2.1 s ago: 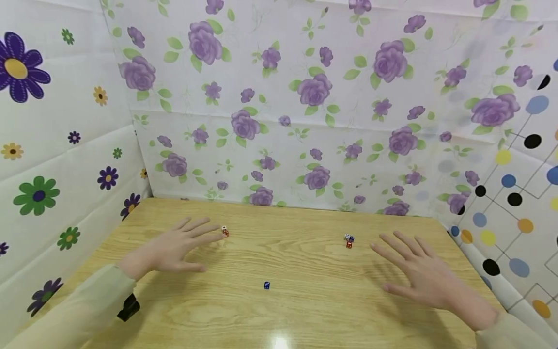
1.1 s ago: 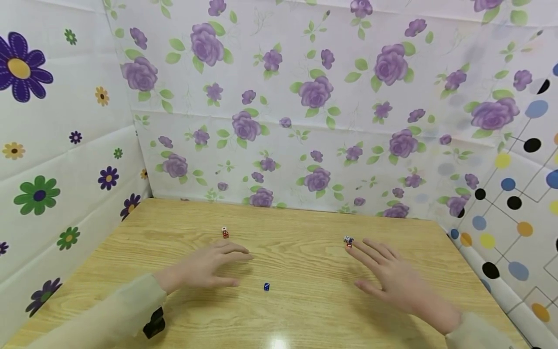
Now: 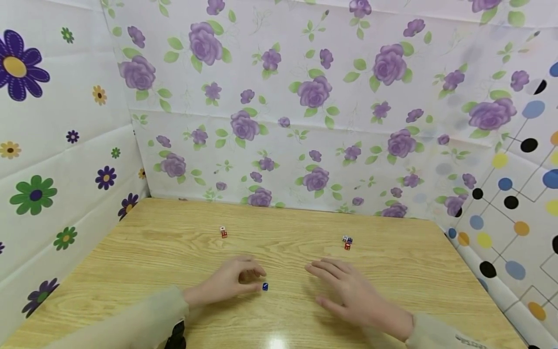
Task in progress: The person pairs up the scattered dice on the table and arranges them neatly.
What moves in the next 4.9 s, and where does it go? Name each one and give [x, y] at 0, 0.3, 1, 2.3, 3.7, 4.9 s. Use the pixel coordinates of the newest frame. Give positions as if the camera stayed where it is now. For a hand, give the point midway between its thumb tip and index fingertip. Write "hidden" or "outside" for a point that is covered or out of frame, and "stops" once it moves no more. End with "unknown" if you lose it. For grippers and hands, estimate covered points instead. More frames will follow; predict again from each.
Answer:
blue die: [265, 286] [265, 286] [270, 288] [289, 297] stops
left hand: [262, 279] [264, 283] [268, 286] [285, 294] stops
right hand: [307, 278] [304, 280] [302, 281] [292, 292] [288, 295] [340, 230]

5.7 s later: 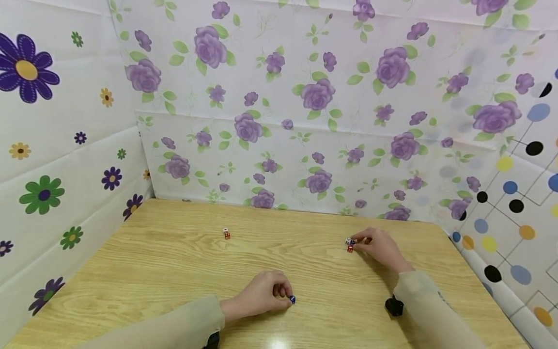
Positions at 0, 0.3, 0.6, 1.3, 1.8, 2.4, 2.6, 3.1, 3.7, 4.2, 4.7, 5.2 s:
blue die: [353, 242] [353, 242] [353, 242] [358, 239] [345, 248] [323, 269] [315, 278] [306, 293] [303, 298] [299, 300] stops
right hand: [347, 241] [347, 242] [348, 242] [352, 239] [340, 248] [318, 268] [311, 276] [302, 291] [298, 296] stops

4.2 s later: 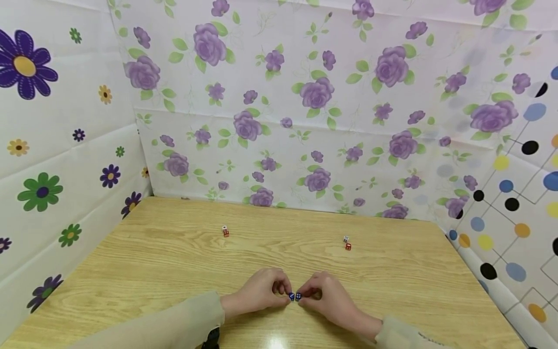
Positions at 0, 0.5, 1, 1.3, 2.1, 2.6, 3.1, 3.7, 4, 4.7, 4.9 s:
left hand: [287, 294] [287, 294] [287, 294] [287, 294] [287, 294] [287, 293] [284, 293] [262, 254] [246, 235] [227, 232] [225, 233]

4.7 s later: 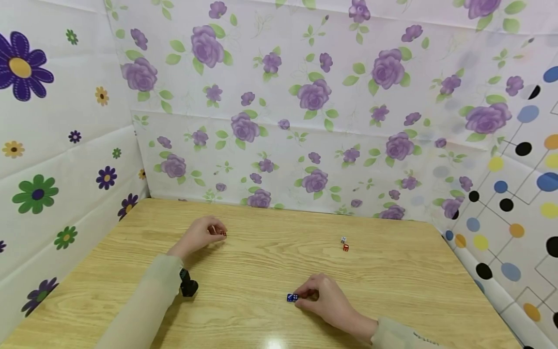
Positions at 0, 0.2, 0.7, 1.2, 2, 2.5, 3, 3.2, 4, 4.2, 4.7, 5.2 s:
red die: [224, 235] [223, 235] [222, 236] [221, 236] [227, 238] [239, 242] [253, 249] [260, 252] [280, 266] [282, 269] [288, 276] [289, 279]
left hand: [225, 233] [223, 234] [221, 235] [219, 235] [225, 238] [236, 241] [250, 248] [257, 251] [276, 266] [279, 267] [283, 275] [284, 278]

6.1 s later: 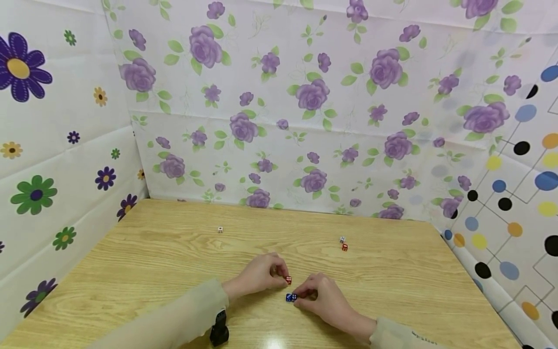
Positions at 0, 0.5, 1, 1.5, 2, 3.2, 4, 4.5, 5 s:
red die: [344, 247] [344, 247] [344, 247] [344, 247] [344, 247] [344, 247] [331, 255] [320, 262] [311, 268]
right hand: [290, 296] [289, 296] [295, 292] [319, 255] [338, 242] [340, 247] [327, 254] [317, 261] [309, 268]

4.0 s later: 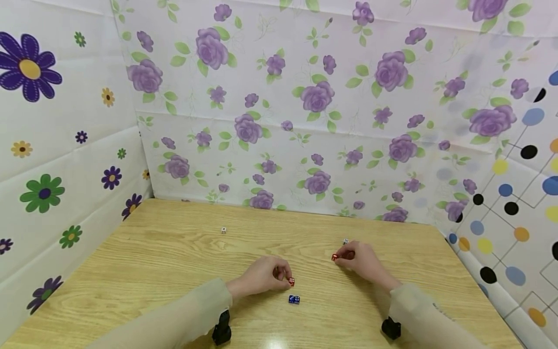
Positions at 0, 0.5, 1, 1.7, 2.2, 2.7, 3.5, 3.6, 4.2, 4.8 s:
red die: [335, 257] [324, 264] [314, 270] [302, 281] [299, 282] stops
right hand: [330, 257] [320, 263] [312, 270] [300, 281] [297, 282] stops

